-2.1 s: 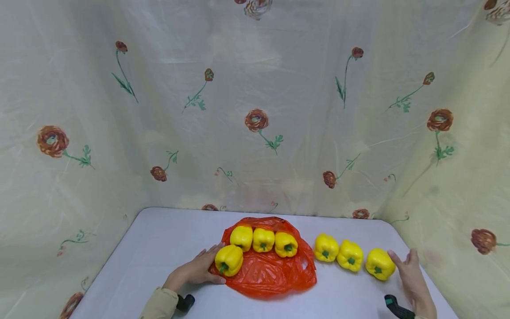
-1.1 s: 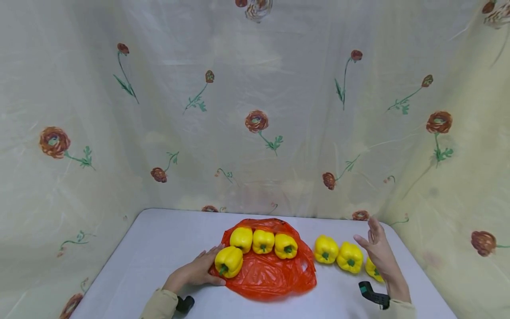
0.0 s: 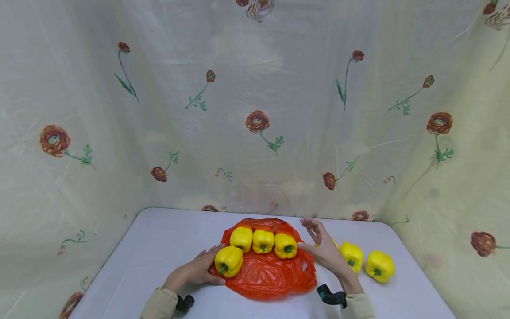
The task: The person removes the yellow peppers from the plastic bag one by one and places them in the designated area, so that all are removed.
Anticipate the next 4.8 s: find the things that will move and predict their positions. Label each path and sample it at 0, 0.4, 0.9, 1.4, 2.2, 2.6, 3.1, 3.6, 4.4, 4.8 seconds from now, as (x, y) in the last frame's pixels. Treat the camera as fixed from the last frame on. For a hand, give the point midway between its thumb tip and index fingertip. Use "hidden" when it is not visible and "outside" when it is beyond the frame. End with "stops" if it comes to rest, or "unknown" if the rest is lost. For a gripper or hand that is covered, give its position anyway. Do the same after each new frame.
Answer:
yellow bell pepper: (229, 261) (229, 261) (229, 261) (229, 261) (229, 261) (229, 262) (230, 261) (232, 262) (243, 253) (264, 240)
right hand: (303, 226) (297, 227) (276, 231) (254, 239) (241, 249) (240, 251) (239, 253) (243, 253) (252, 242) (271, 232)

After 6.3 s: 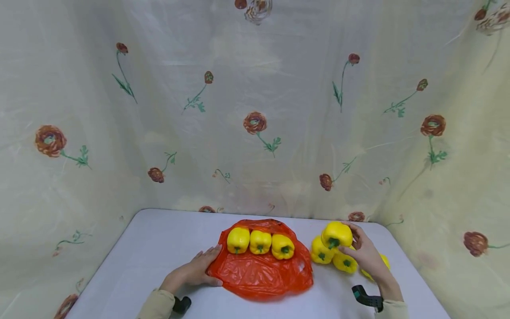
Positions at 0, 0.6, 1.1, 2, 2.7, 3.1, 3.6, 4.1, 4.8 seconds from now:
yellow bell pepper: (337, 237) (379, 249) (403, 260) (405, 278) stops
right hand: (340, 229) (378, 240) (403, 246) (407, 266) (405, 269) (403, 268) (404, 261) unknown

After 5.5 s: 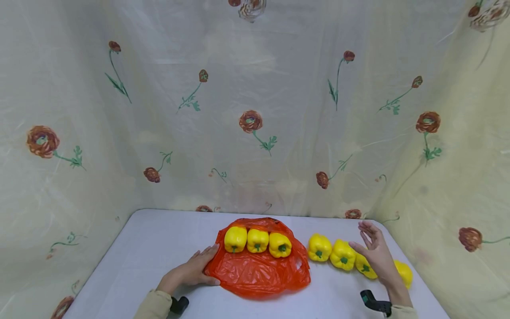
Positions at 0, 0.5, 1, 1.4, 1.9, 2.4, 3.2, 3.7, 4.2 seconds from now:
yellow bell pepper: (280, 245) (280, 245) (280, 245) (280, 245) (280, 245) (280, 244) (278, 249) (279, 255) (279, 257)
right hand: (356, 226) (324, 231) (311, 235) (300, 234) (289, 234) (286, 234) (283, 238) (282, 244) (281, 246)

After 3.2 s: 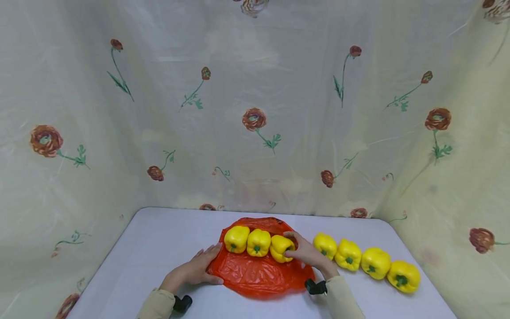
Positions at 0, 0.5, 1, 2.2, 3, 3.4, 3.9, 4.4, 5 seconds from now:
yellow bell pepper: (282, 248) (283, 255) (283, 257) (285, 254) (292, 250) (304, 252) (324, 259) (327, 266) (324, 278)
right hand: (286, 238) (286, 243) (285, 245) (286, 242) (294, 238) (305, 240) (323, 245) (326, 253) (324, 264)

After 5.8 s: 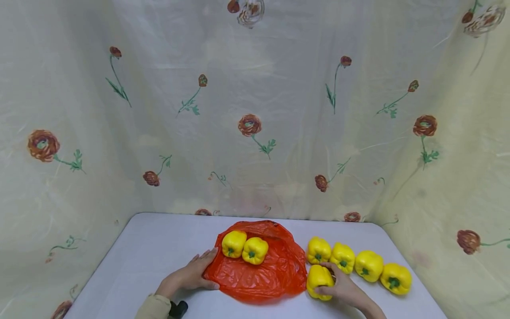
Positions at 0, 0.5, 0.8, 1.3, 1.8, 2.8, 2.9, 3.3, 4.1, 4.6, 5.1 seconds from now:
right hand: (318, 267) (324, 248) (326, 244) (320, 237) (296, 229) (270, 235) (270, 237) (267, 239) (264, 244) (264, 242) (265, 239)

